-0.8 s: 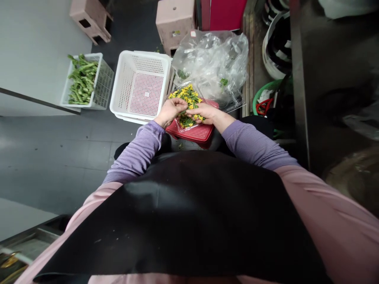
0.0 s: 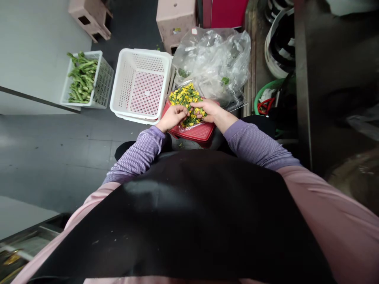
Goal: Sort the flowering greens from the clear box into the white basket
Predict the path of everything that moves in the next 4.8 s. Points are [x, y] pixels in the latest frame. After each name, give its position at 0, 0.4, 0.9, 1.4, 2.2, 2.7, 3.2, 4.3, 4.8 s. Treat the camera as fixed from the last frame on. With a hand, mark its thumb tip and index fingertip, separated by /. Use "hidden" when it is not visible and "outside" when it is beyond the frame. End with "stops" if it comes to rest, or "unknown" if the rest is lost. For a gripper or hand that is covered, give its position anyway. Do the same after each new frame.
bunch of yellow flowering greens: [200, 113] [204, 106] [200, 114] [200, 114] [199, 116] [198, 116] [203, 108] [205, 102] [204, 105]
left hand: [191, 112]/[188, 117] [192, 123]/[190, 124] [191, 109]/[186, 113] [191, 113]/[190, 115] [187, 111]/[186, 111] [185, 114]/[186, 114] [187, 125]/[189, 125] [188, 124]/[189, 121] [189, 119]/[188, 117]
right hand: [189, 105]/[192, 104] [196, 97]/[197, 98] [189, 106]/[195, 105] [189, 104]/[192, 105] [188, 109]/[192, 107] [188, 114]/[190, 111] [194, 103]/[194, 102] [196, 90]/[196, 96] [196, 97]/[197, 98]

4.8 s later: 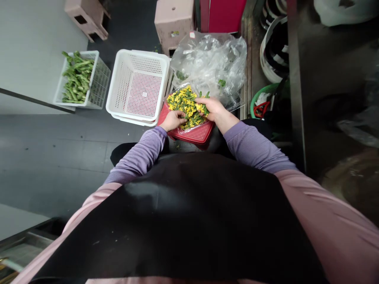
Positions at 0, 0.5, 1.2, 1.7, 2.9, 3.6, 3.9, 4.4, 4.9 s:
bunch of yellow flowering greens: [202, 108] [196, 117] [200, 115] [195, 121] [200, 115] [196, 119] [195, 117] [199, 112] hidden
left hand: [186, 121]/[186, 119] [189, 112]/[183, 110] [184, 115]/[182, 112] [192, 112]/[187, 113] [187, 122]/[186, 119] [189, 123]/[190, 109] [190, 114]/[192, 103] [191, 113]/[190, 113] [184, 121]/[185, 120]
right hand: [194, 100]/[195, 101] [187, 115]/[188, 107] [191, 113]/[190, 108] [187, 121]/[187, 115] [191, 114]/[189, 108] [187, 117]/[187, 111] [187, 109]/[188, 103] [186, 102]/[189, 101] unknown

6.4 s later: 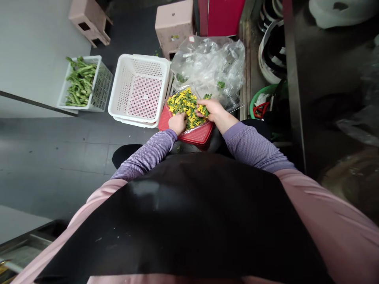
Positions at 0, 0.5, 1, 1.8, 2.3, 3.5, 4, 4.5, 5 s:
bunch of yellow flowering greens: [203, 109] [200, 113] [204, 109] [211, 104] [197, 118] [206, 108] [201, 115] [201, 116] [199, 120]
left hand: [187, 121]/[187, 119] [184, 118]/[185, 117] [195, 107]/[196, 108] [194, 120]/[194, 120] [187, 114]/[188, 116] [188, 119]/[187, 120] [193, 115]/[190, 117] [194, 116]/[188, 119] [189, 114]/[188, 113]
right hand: [196, 102]/[197, 102] [190, 110]/[193, 106] [193, 99]/[196, 99] [200, 97]/[203, 97] [193, 117]/[194, 110] [198, 105]/[198, 101] [190, 112]/[189, 108] [190, 111]/[190, 108] [189, 115]/[187, 111]

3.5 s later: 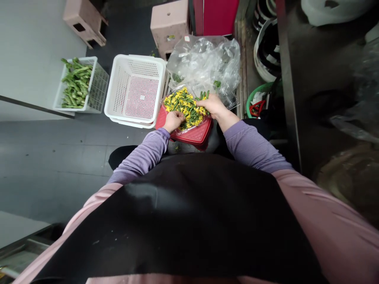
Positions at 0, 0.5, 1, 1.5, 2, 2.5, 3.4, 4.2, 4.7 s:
bunch of yellow flowering greens: [202, 107] [197, 114] [197, 116] [195, 119] [193, 122] [194, 121] [193, 124] [192, 121] [124, 95]
left hand: [184, 118]/[184, 119] [189, 114]/[186, 117] [190, 115]/[184, 119] [185, 113]/[184, 113] [187, 114]/[186, 114] [184, 113]/[181, 117] [185, 122]/[185, 126] [178, 118]/[179, 118] [175, 121]/[178, 122]
right hand: [194, 104]/[194, 100] [186, 111]/[185, 108] [186, 110]/[186, 108] [185, 114]/[183, 110] [179, 115]/[180, 111] [182, 117]/[181, 113] [184, 121]/[183, 115] [190, 120]/[185, 117] [114, 71]/[121, 75]

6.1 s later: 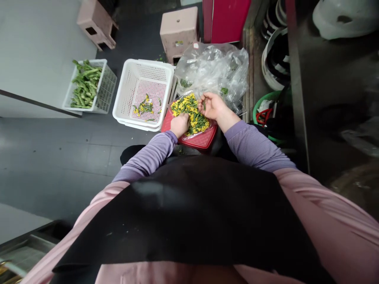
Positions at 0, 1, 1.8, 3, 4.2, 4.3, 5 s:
bunch of yellow flowering greens: [204, 104] [195, 116] [197, 113] [209, 106] [198, 116] [198, 117] [196, 120]
right hand: [200, 92]/[203, 98] [188, 121]/[190, 120] [189, 112]/[191, 110] [200, 98]/[202, 99] [187, 111]/[193, 113] [187, 111]/[193, 114] [186, 116]/[193, 119]

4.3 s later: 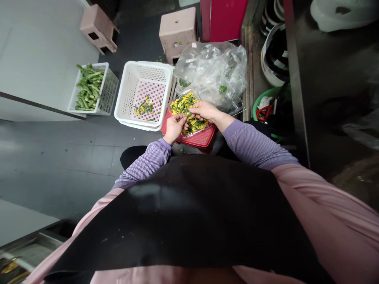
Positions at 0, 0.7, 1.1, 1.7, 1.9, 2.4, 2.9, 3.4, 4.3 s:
bunch of yellow flowering greens: [197, 115] [195, 118] [196, 118] [214, 101] [214, 107] [199, 111] [197, 111] [198, 114] [198, 118]
left hand: [189, 115]/[188, 118] [192, 117]/[189, 120] [195, 117]/[191, 119] [202, 120]/[202, 120] [194, 114]/[194, 114] [191, 112]/[186, 116] [193, 117]/[191, 120] [194, 117]/[192, 119] [189, 116]/[187, 117]
right hand: [185, 110]/[192, 112] [185, 115]/[191, 117] [187, 114]/[192, 114] [203, 85]/[211, 92] [198, 98]/[207, 99] [190, 113]/[193, 112] [190, 114]/[191, 113] [188, 113]/[192, 113] [188, 119]/[194, 119]

